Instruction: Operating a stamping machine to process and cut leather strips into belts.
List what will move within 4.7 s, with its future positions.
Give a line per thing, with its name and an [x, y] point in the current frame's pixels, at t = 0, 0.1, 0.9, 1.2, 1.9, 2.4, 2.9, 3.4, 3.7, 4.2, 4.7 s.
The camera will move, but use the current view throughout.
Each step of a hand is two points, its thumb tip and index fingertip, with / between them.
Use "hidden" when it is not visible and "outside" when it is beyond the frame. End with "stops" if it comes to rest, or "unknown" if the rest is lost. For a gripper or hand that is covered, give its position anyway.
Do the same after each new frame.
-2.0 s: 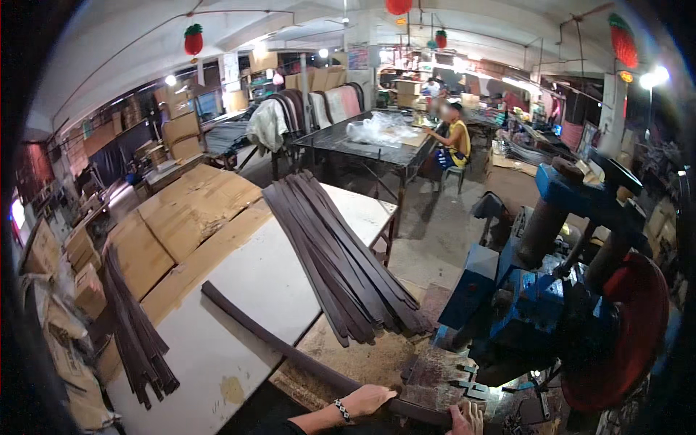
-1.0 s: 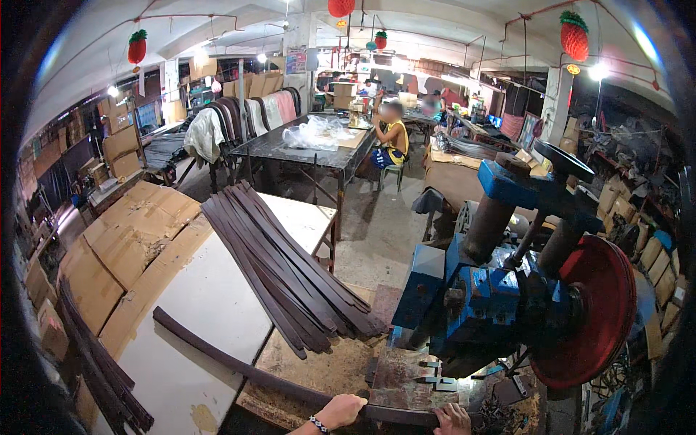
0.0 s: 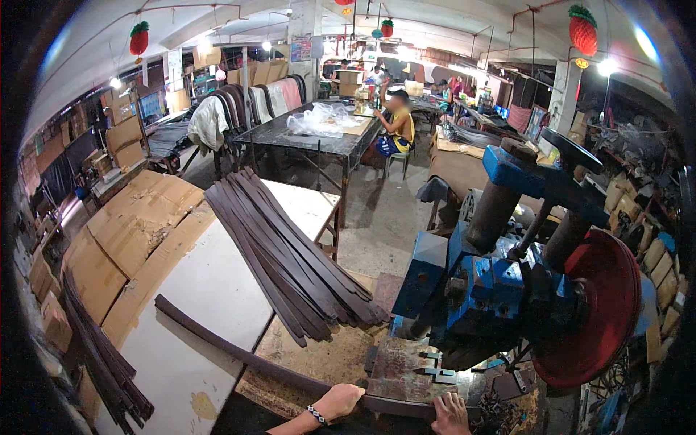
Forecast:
long brown leather strip: [254, 361] [254, 361] [299, 377] [320, 382] [291, 364] [290, 358] [288, 353] [301, 351] [306, 350] [308, 348] [312, 351]
left hand: [357, 397]/[356, 396] [357, 398]/[356, 397] [393, 405]/[384, 383] [436, 393]/[439, 373] [417, 371]/[416, 359] [407, 365]/[405, 352] [408, 359]/[409, 348] [408, 362]/[409, 349] [413, 363]/[407, 348] stops
right hand: [428, 420]/[433, 395] [428, 420]/[433, 394] [449, 418]/[453, 400] [448, 401]/[458, 382] [438, 394]/[453, 376] [434, 389]/[450, 367] [429, 386]/[446, 364] [429, 380]/[445, 364] [427, 379]/[443, 365] [445, 383]/[453, 370] [458, 392]/[461, 386]

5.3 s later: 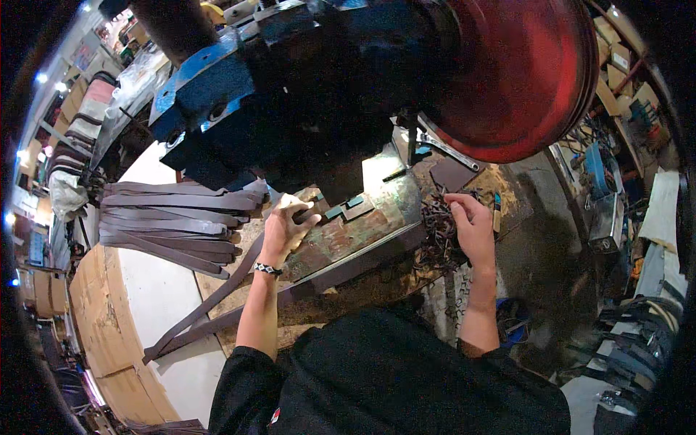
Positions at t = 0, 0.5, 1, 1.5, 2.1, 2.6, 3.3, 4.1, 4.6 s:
long brown leather strip: [236, 279] [220, 293] [218, 300] [228, 286] [236, 281] [236, 279] [235, 277] [209, 296] [216, 288]
left hand: [317, 217]/[307, 207] [299, 214]/[302, 203] [323, 200]/[320, 197] [323, 214]/[311, 203] [316, 215]/[304, 206] [316, 217]/[303, 207] [315, 217]/[304, 207] [326, 266]/[316, 258] [326, 266]/[319, 255]
right hand: [454, 203]/[448, 196] [431, 198]/[426, 196] [409, 196]/[408, 197] [387, 230]/[387, 221] [345, 221]/[352, 191] [412, 171]/[409, 190] [425, 175]/[420, 203] [331, 258]/[340, 257] [419, 227]/[419, 229]

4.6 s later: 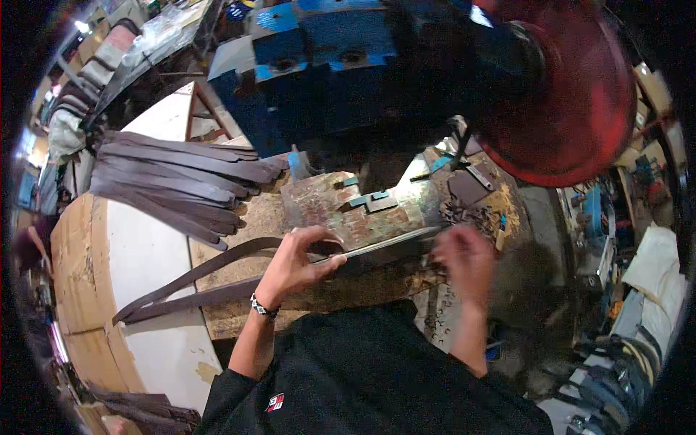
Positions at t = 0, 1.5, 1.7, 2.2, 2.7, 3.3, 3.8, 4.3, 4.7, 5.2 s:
long brown leather strip: [221, 261] [226, 257] [230, 234] stops
long brown leather strip: hidden [261, 283] [261, 283] [248, 276] [231, 267] [236, 262] [240, 254] [243, 252] [242, 252] [240, 257]
left hand: [345, 255]/[337, 243] [139, 231]/[121, 244] [241, 205]/[234, 186] [348, 212]/[340, 196] [331, 207]/[325, 194] [337, 203]/[329, 188] [338, 204]/[326, 190] [335, 204]/[323, 192] [336, 203]/[327, 189] [329, 205]/[320, 191]
right hand: [444, 232]/[442, 235] [422, 248]/[422, 223] [419, 240]/[419, 214] [397, 214]/[403, 188] [378, 222]/[380, 191] [379, 216]/[383, 187] [370, 223]/[374, 192] [429, 188]/[430, 193] [466, 160]/[452, 191] [443, 194]/[435, 209]

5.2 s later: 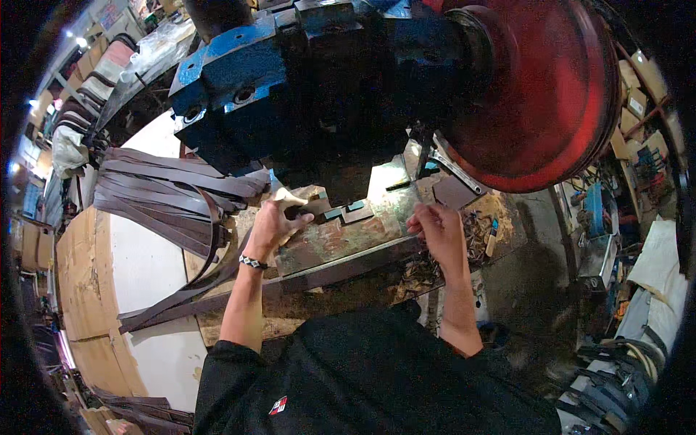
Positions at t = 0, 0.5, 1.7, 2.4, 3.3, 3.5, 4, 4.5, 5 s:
long brown leather strip: [231, 268] [199, 282] [225, 278] [196, 293] [203, 289] [201, 290] [247, 268] [234, 242] [234, 242]
long brown leather strip: hidden hidden hidden hidden [217, 302] [217, 302] [217, 302] [233, 288] [229, 293]
left hand: [309, 216]/[301, 203] [281, 234]/[280, 215] [345, 274]/[336, 271] [286, 260]/[282, 262] [219, 244]/[237, 208] [217, 243]/[236, 209] [179, 230]/[192, 223] [347, 233]/[338, 217] [309, 216]/[304, 202]
right hand: [419, 202]/[413, 217] [366, 233]/[367, 235] [356, 263]/[365, 276] [458, 282]/[463, 286] [410, 260]/[412, 251] [399, 266]/[397, 237] [398, 260]/[392, 237] [378, 235]/[378, 208] [362, 235]/[365, 202]

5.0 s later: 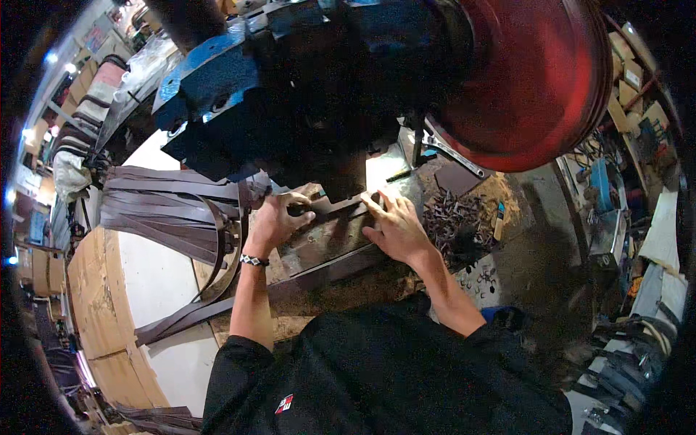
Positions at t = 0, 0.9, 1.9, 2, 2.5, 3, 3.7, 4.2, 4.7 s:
long brown leather strip: [233, 297] [244, 272] [244, 265] [244, 265] [209, 301] [243, 276] [187, 295] [174, 302] [184, 305]
left hand: [312, 214]/[305, 201] [321, 209]/[310, 196] [323, 209]/[313, 198] [320, 210]/[311, 200] [298, 244]/[290, 224] [344, 273]/[335, 247] [283, 279]/[269, 240] [276, 285]/[268, 243] [196, 246]/[240, 243]
right hand: [366, 228]/[367, 195] [363, 217]/[361, 189] [444, 155]/[435, 193] [440, 166]/[433, 198] [368, 223]/[367, 231] [376, 249]/[383, 262] [455, 283]/[460, 283] [415, 252]/[415, 229] [411, 249]/[404, 226]

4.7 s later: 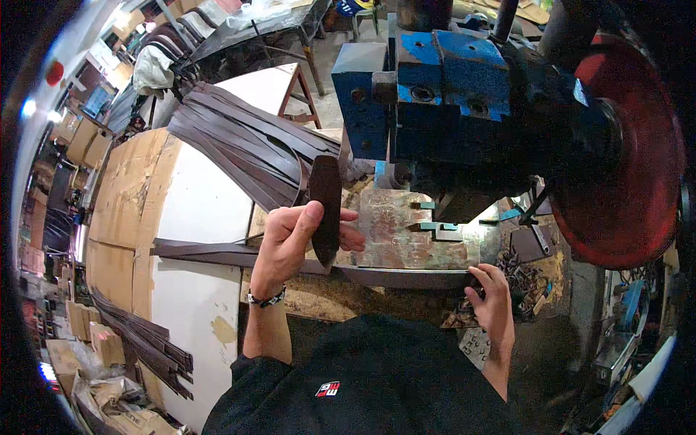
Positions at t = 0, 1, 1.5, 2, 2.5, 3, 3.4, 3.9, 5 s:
long brown leather strip: [299, 257] [340, 225] stops
long brown leather strip: [310, 266] [335, 271] [317, 263] [317, 258] [323, 249] [324, 246] [301, 254] [317, 255] [276, 250]
left hand: [313, 199]/[350, 217] [434, 254]/[430, 230] [405, 225]/[405, 208] [407, 220]/[405, 203] [406, 221]/[402, 205] [407, 222]/[410, 200] [391, 222]/[386, 203] [376, 274]/[377, 252] [329, 270]/[327, 241]
right hand: [470, 290]/[475, 267] [459, 259]/[469, 236] [441, 250]/[455, 222] [440, 245]/[453, 219] [509, 241]/[499, 246] [534, 229]/[512, 252] [482, 248]/[472, 255] [450, 270]/[445, 279] [491, 329]/[495, 339]

